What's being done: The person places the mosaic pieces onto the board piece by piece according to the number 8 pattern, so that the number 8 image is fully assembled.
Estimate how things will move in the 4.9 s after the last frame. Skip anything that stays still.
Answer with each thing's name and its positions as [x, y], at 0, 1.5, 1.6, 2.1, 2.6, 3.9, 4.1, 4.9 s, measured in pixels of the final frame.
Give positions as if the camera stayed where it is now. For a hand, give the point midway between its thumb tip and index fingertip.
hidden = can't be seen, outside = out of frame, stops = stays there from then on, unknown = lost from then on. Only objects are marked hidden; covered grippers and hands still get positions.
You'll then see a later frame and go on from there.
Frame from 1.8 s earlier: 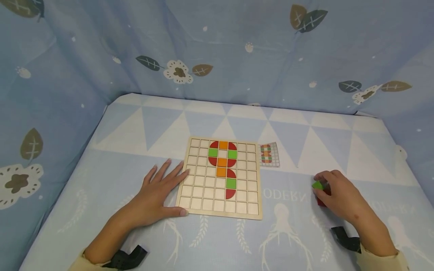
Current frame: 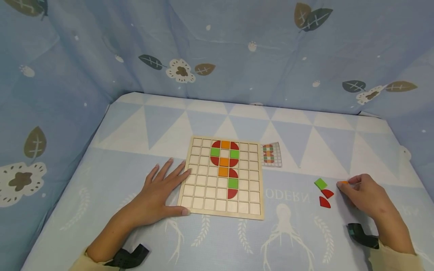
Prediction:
orange square tile: [344, 183] [232, 188] [228, 188] [221, 192] stops
right hand: [345, 184] [234, 188] [230, 188] [220, 189] [220, 193] [271, 192] [288, 188] [326, 193]

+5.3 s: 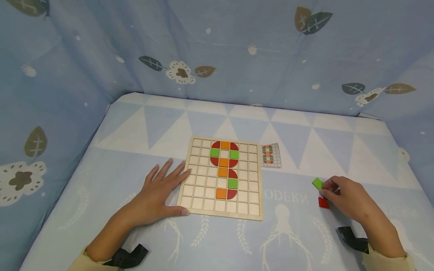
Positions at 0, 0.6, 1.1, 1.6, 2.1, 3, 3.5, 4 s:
red quarter-circle tile: [325, 193] [325, 194] [316, 192] [257, 175] [212, 167] [211, 174] stops
right hand: [322, 192] [324, 196] [316, 192] [257, 176] [210, 167] [212, 179] [285, 188] [317, 187]

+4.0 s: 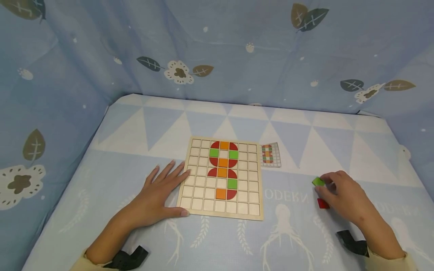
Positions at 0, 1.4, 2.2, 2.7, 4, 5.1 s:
green square tile: [318, 182] [314, 184] [222, 175] [210, 182] stops
right hand: [318, 185] [315, 184] [224, 175] [209, 180] [275, 188] [313, 201]

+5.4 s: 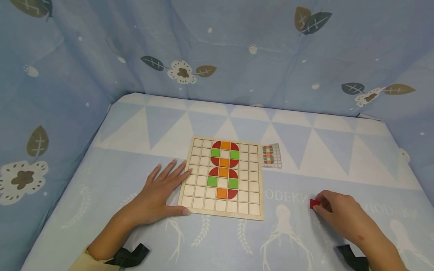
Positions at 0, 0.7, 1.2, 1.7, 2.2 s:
red quarter-circle tile: [315, 204] [308, 205] [284, 195] [216, 190] [210, 192]
right hand: [312, 207] [307, 209] [284, 195] [220, 190] [211, 191]

